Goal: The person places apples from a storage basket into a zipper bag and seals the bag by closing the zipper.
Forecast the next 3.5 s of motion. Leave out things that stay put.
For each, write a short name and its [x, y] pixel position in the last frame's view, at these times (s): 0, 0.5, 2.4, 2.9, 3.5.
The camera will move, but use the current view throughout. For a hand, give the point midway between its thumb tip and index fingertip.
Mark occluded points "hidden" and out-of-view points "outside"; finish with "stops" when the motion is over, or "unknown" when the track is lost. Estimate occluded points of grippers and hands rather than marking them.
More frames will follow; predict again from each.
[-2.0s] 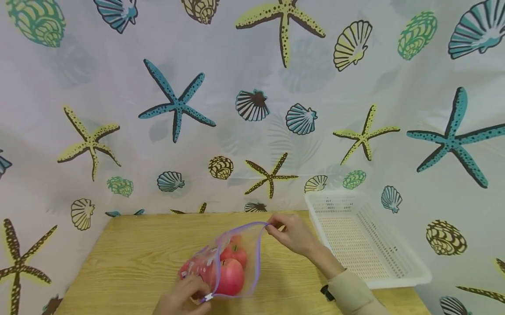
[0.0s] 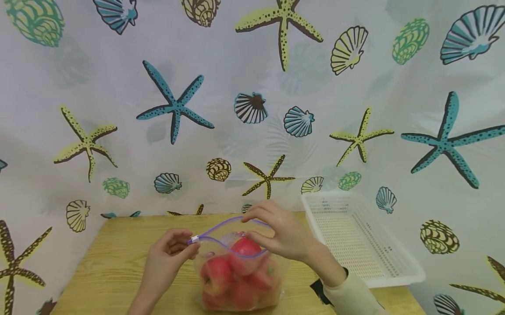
patterned zipper bag of apples: [240, 272] [240, 278] [244, 279] [247, 281] [248, 282]
right hand: [246, 226] [202, 240] [254, 240] [269, 244] [281, 244]

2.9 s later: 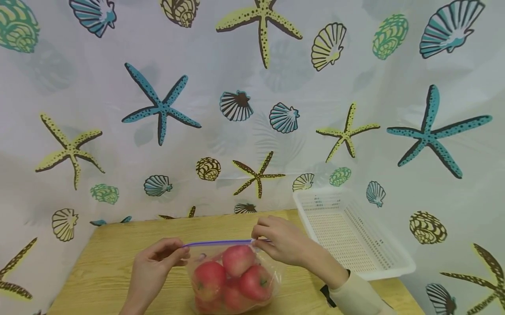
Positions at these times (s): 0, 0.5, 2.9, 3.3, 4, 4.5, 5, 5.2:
patterned zipper bag of apples: [234, 277] [234, 277] [224, 286] [226, 287] [225, 288] [222, 287] [200, 279] [184, 275]
left hand: [191, 241] [190, 241] outside [214, 270] [232, 291] [231, 287] [207, 274] [191, 267]
right hand: [256, 239] [268, 239] [283, 303] [263, 281] [249, 291] [242, 288] [217, 276] [202, 269]

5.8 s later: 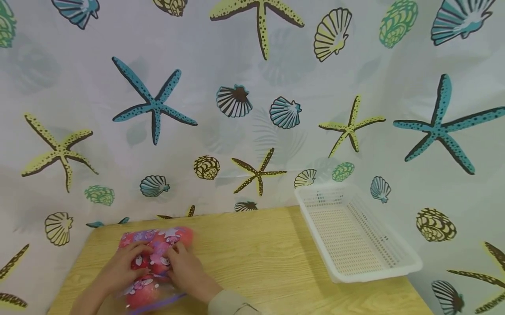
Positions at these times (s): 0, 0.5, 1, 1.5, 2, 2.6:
patterned zipper bag of apples: [154, 267] [139, 261] [140, 263] stops
left hand: [160, 255] [146, 249] [149, 250] [149, 253] [150, 254] [164, 252]
right hand: [172, 259] [159, 252] [162, 253] [162, 256] [163, 257] [180, 259]

